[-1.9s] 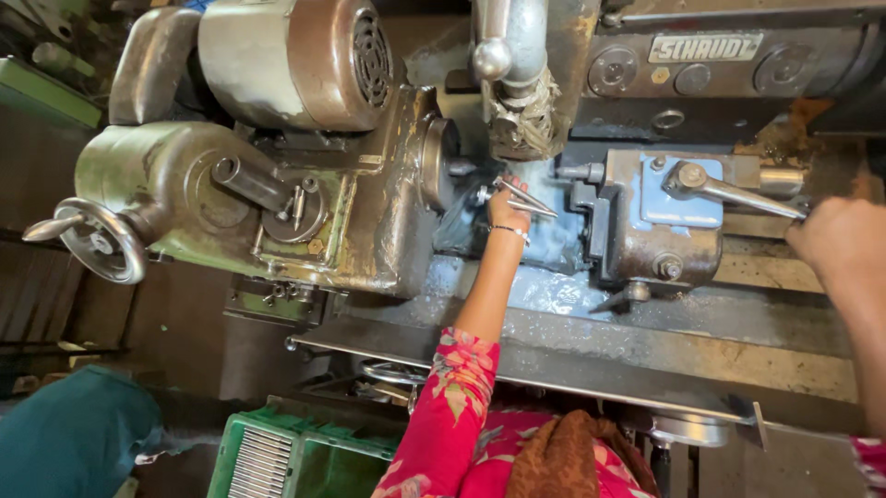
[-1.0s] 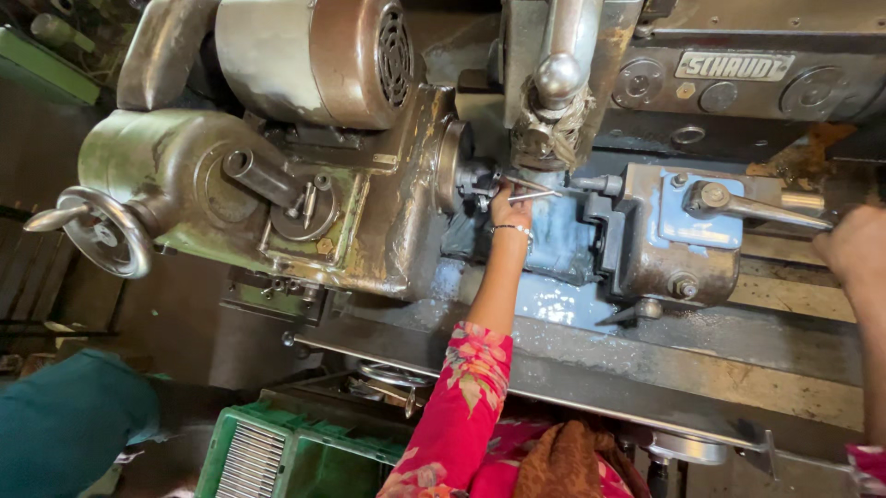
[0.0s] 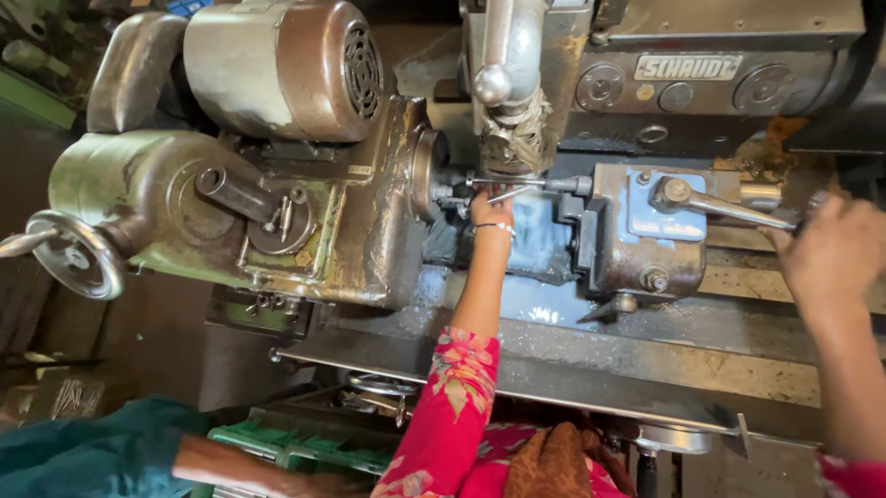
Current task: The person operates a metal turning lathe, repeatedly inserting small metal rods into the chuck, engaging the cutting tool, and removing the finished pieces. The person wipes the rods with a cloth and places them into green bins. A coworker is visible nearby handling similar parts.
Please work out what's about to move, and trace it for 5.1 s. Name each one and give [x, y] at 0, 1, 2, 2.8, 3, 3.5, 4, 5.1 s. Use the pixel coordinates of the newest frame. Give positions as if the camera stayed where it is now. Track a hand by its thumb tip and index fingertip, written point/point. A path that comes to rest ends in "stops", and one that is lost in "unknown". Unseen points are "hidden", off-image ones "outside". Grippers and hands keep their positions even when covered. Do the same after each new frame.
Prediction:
tailstock lever with black knob: [741, 212] [710, 211] [710, 211] hidden hidden hidden hidden hidden
small steel rod: [509, 194] [364, 424] [416, 460] [414, 476] [376, 473] [386, 483] stops
small steel rod: [509, 181] [502, 205] hidden hidden hidden hidden hidden hidden
steel drive collar: [464, 209] [348, 443] outside [413, 467] [450, 452] [474, 484] [467, 487] outside
steel drive collar: [469, 181] [464, 205] hidden hidden hidden hidden hidden hidden
left hand: [482, 182]/[478, 179] [367, 429]/[360, 440] [408, 474]/[393, 495] [386, 496]/[381, 496] outside outside outside outside
right hand: [785, 226]/[804, 226] [534, 414]/[530, 412] [419, 453]/[429, 477] [425, 474]/[431, 462] [465, 452]/[472, 445] [483, 479]/[488, 475] [473, 482]/[478, 475] [399, 496]/[404, 490]

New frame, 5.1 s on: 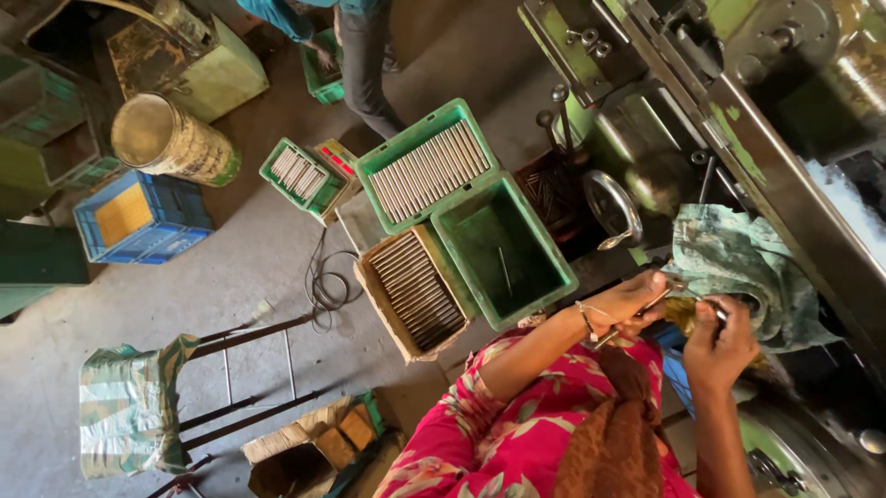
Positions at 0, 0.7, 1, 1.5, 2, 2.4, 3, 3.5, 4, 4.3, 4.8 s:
small steel rod: [633, 317] [683, 309] [706, 331] [672, 285] [612, 327] [630, 295] [674, 275] [778, 339] outside outside outside
steel drive collar: [678, 288] [685, 300] [700, 328] [678, 279] [645, 287] [636, 288] [678, 268] [845, 322] outside outside outside
small steel key wrench: [709, 304] [715, 322] [704, 318] [687, 310] [669, 302] [666, 311] [721, 300] [868, 367] outside outside hidden
left hand: [667, 272]/[662, 310] [688, 303]/[697, 298] [712, 345]/[716, 310] [683, 282]/[681, 278] [630, 271]/[653, 310] [663, 308]/[639, 303] [706, 291]/[700, 290] [877, 343]/[818, 346] outside outside outside
right hand: [706, 300]/[709, 301] [727, 333]/[724, 327] [730, 350]/[712, 356] [752, 308]/[747, 322] [678, 316]/[691, 306] [673, 324]/[684, 313] [745, 299]/[763, 318] [871, 363]/outside outside outside outside

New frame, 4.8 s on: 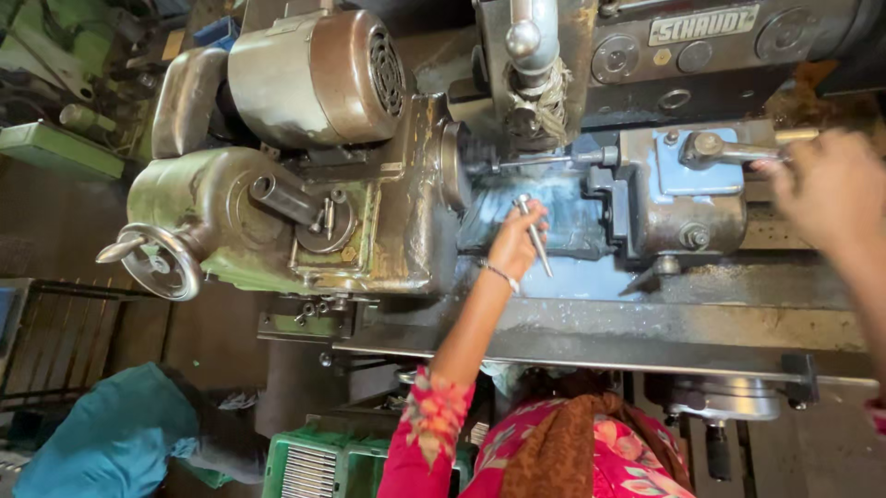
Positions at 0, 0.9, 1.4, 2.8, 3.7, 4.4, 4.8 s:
tailstock lever with black knob: [761, 154] [783, 159] [782, 160] [778, 156] [787, 168] [792, 162] hidden
small steel rod: [536, 162] [536, 162] [536, 162] [548, 184] [542, 171] [465, 264] [406, 411]
small steel rod: [536, 239] [531, 240] [536, 220] [546, 170] [547, 157] [554, 161] [554, 161]
steel drive collar: [522, 202] [525, 206] [519, 189] [517, 165] [508, 162] [513, 167] hidden
steel drive collar: [494, 166] [494, 166] [494, 166] [501, 194] [494, 189] [465, 260] [405, 409]
left hand: [536, 209]/[535, 206] [541, 204]/[531, 210] [538, 191]/[528, 188] [521, 166]/[519, 165] [516, 163]/[514, 159] [487, 259]/[466, 256] [418, 396]/[412, 404]
right hand: [756, 177]/[797, 179] [823, 179]/[853, 177] [821, 183]/[849, 182] [816, 169]/[837, 175] [821, 192]/[847, 201] [719, 370]/[724, 365] [611, 379]/[605, 364]

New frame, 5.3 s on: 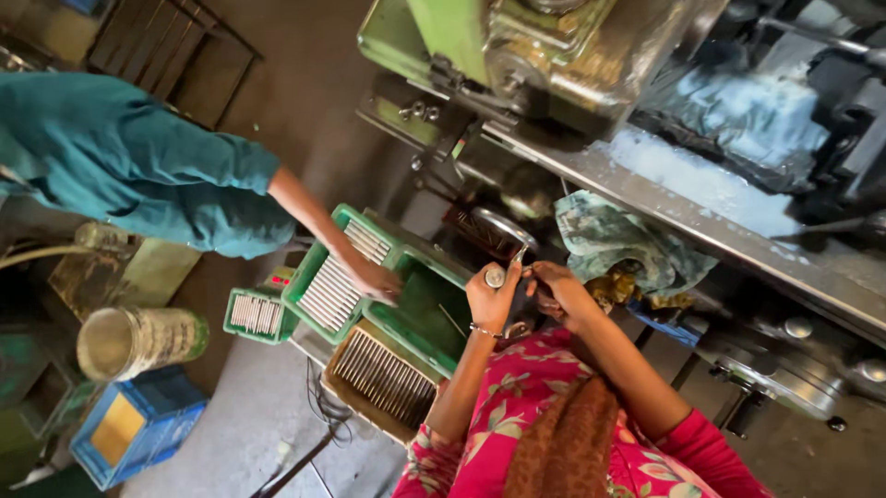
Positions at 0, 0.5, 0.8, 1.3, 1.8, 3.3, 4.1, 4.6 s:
small steel rod: [494, 278] [490, 297] [495, 333] [439, 297] [413, 290] hidden hidden hidden
small steel rod: hidden hidden hidden hidden hidden hidden [547, 318] [590, 322]
steel drive collar: [494, 275] [488, 295] [477, 292] [547, 289] [599, 331] hidden [574, 296] [596, 317]
left hand: [516, 263]/[505, 284] [506, 285]/[494, 303] [471, 277]/[483, 300] [441, 302]/[439, 288] [376, 364]/[362, 351] [456, 305]/[454, 298] [557, 279]/[573, 306] [594, 338]/[591, 308]
right hand: [539, 266]/[529, 276] [515, 277]/[515, 294] [486, 293]/[494, 285] [560, 293]/[570, 290] [614, 336]/[624, 334] [576, 325]/[587, 321] [590, 322]/[593, 311] [606, 309]/[603, 330]

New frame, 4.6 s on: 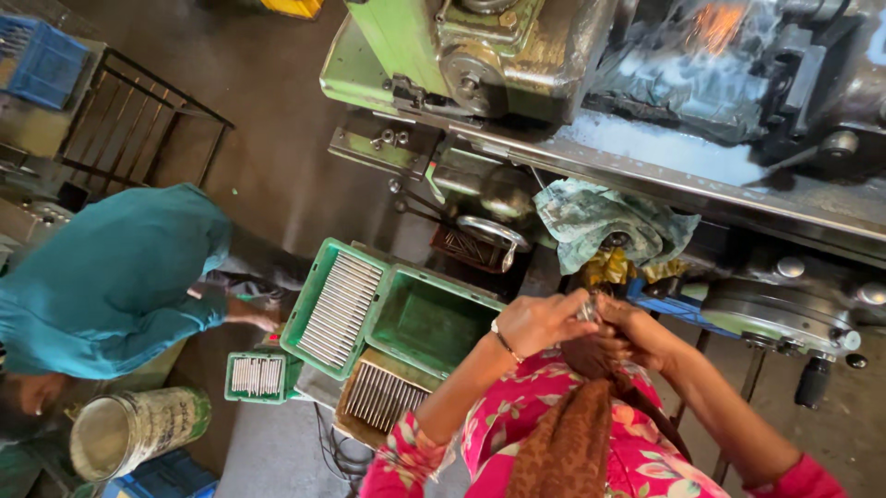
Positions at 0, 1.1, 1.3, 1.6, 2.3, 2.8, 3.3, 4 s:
small steel rod: [584, 313] [578, 301] [599, 281] [618, 218] [678, 170] [718, 108] [743, 106] [674, 77]
steel drive collar: [590, 307] [599, 252] [605, 237] [622, 203] [687, 158] [726, 93] [748, 94] [671, 29]
small steel key wrench: hidden [634, 265] [653, 253] [673, 232] [719, 184] [784, 109] [811, 105] hidden
left hand: [592, 328]/[582, 299] [612, 255]/[612, 270] [642, 252]/[623, 267] [647, 220]/[639, 245] [718, 163]/[696, 194] [752, 94]/[718, 132] [771, 91]/[740, 127] [694, 33]/[687, 38]
right hand: [599, 299]/[601, 320] [661, 279]/[651, 266] [686, 258]/[698, 239] [682, 222]/[714, 222] [723, 192]/[766, 197] [775, 105]/[825, 117] [802, 102]/[850, 110] outside

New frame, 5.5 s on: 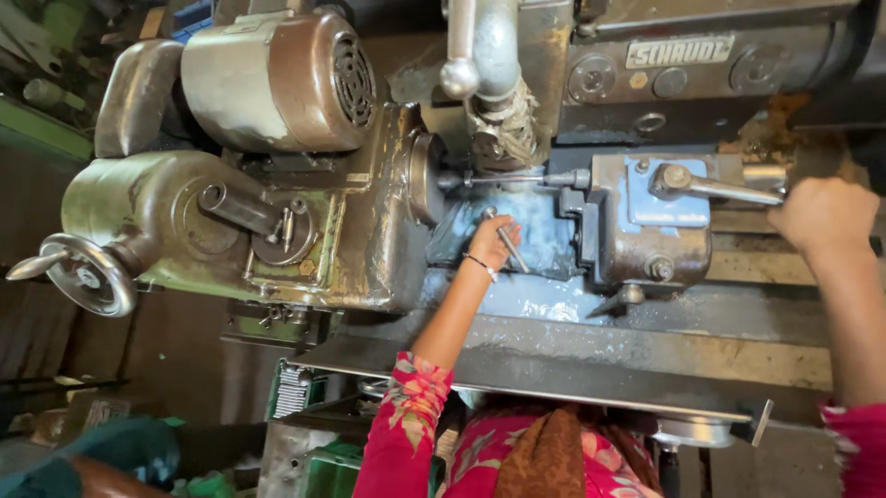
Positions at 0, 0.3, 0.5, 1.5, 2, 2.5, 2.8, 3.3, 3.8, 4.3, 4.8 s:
tailstock lever with black knob: [738, 192] [745, 186] [732, 204] [739, 209] [729, 215] [735, 205] [735, 208] [725, 212] [723, 198] [743, 184] [743, 184]
small steel rod: [508, 178] [508, 178] [518, 185] [515, 212] [515, 204] [517, 198] [516, 195] [515, 199] [514, 193] [503, 200] [398, 307]
small steel rod: [508, 242] [532, 212] [521, 199] [511, 198] [510, 189] [509, 184] stops
steel drive collar: [468, 180] [468, 180] [468, 185] [468, 213] [467, 212] [464, 207] [465, 202] [463, 206] [462, 201] [460, 196] [399, 300]
steel drive collar: [490, 213] [487, 209] [485, 206] [476, 193] [473, 190] [471, 187] [474, 181] [470, 185] [468, 181] [472, 175] hidden
left hand: [508, 213]/[508, 217] [514, 183]/[521, 184] [495, 165]/[498, 167] [485, 194]/[483, 190] [483, 186]/[483, 180] [485, 184]/[485, 181] [486, 184]/[485, 179] [481, 177]/[482, 172] [479, 174]/[479, 170] [478, 179]/[479, 180] [408, 317]/[389, 306]
right hand: [778, 214]/[807, 214] [782, 202]/[816, 201] [768, 232]/[794, 233] [780, 221]/[806, 226] [762, 239]/[787, 247] [781, 227]/[798, 229] [781, 236]/[792, 245] [764, 224]/[784, 234] [760, 211]/[786, 209] [822, 356]/[855, 367] [648, 368]/[664, 353]

